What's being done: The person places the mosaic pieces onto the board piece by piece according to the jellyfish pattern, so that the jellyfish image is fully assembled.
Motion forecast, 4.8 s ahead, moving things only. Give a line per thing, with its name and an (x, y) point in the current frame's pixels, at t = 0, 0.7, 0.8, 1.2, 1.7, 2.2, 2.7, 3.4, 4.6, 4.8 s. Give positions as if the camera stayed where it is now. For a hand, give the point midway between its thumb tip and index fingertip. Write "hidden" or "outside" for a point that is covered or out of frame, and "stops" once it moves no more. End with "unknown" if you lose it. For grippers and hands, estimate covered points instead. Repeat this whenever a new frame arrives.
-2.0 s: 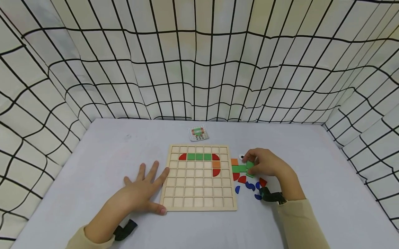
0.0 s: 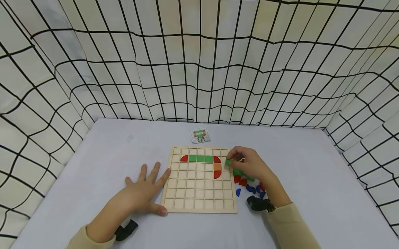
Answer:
green square tile: (228, 163) (216, 168) (214, 170) (211, 173) (208, 174) (206, 175) (209, 175) stops
right hand: (220, 162) (208, 167) (208, 168) (204, 171) (200, 173) (198, 173) (202, 172) (203, 168) (240, 161) (243, 163)

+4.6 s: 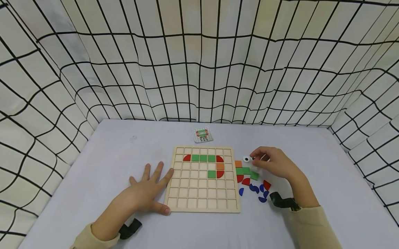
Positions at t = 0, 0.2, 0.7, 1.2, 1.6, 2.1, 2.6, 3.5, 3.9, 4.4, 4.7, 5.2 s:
green square tile: (254, 176) (254, 176) (254, 176) (254, 175) (254, 175) (246, 166) (221, 166) (203, 173) stops
right hand: (243, 160) (245, 163) (246, 171) (245, 174) (246, 174) (237, 163) (214, 164) (195, 172) (195, 173) (195, 172) (200, 169) (214, 162)

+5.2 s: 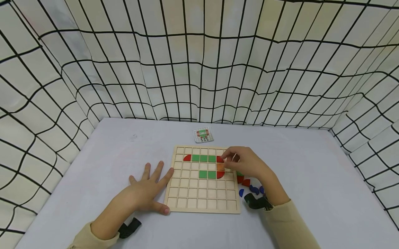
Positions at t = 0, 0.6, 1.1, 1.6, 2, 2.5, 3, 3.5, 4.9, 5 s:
green square tile: (247, 172) (247, 172) (246, 171) (246, 171) (246, 170) (241, 170) (229, 171) (216, 169) (194, 174) (194, 174)
right hand: (215, 162) (233, 163) (236, 170) (237, 171) (237, 171) (231, 168) (220, 168) (208, 166) (185, 171) (186, 171)

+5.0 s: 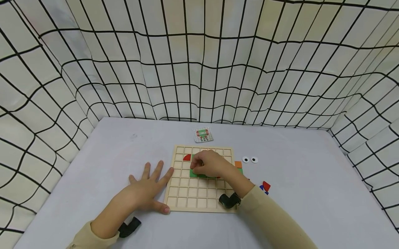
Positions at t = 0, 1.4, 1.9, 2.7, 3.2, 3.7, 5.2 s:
red quarter-circle tile: (266, 185) (266, 185) (266, 185) (266, 185) (264, 185) (258, 181) (208, 167)
right hand: (185, 171) (216, 167) (243, 166) (256, 184) (255, 185) (250, 180) (201, 167)

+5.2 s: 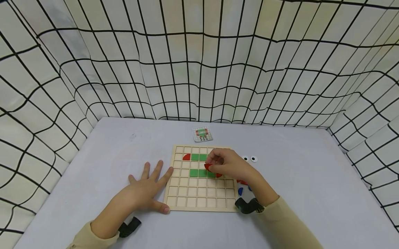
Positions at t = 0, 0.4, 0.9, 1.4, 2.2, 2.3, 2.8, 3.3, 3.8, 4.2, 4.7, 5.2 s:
red quarter-circle tile: (208, 167) (196, 169) (187, 170) stops
right hand: (200, 166) (190, 169) (181, 170) (177, 170) (179, 171) (180, 170) (198, 159) (222, 153) (230, 154) (230, 160) (229, 163) (230, 164)

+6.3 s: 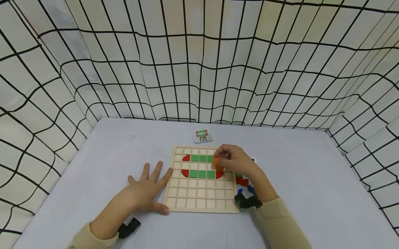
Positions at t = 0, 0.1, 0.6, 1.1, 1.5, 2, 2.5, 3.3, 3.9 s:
orange square tile: (216, 162) (212, 161) (195, 164) (187, 165) stops
right hand: (208, 159) (205, 159) (187, 162) (178, 164) (178, 163) (178, 163) (189, 160) (227, 151) (231, 156)

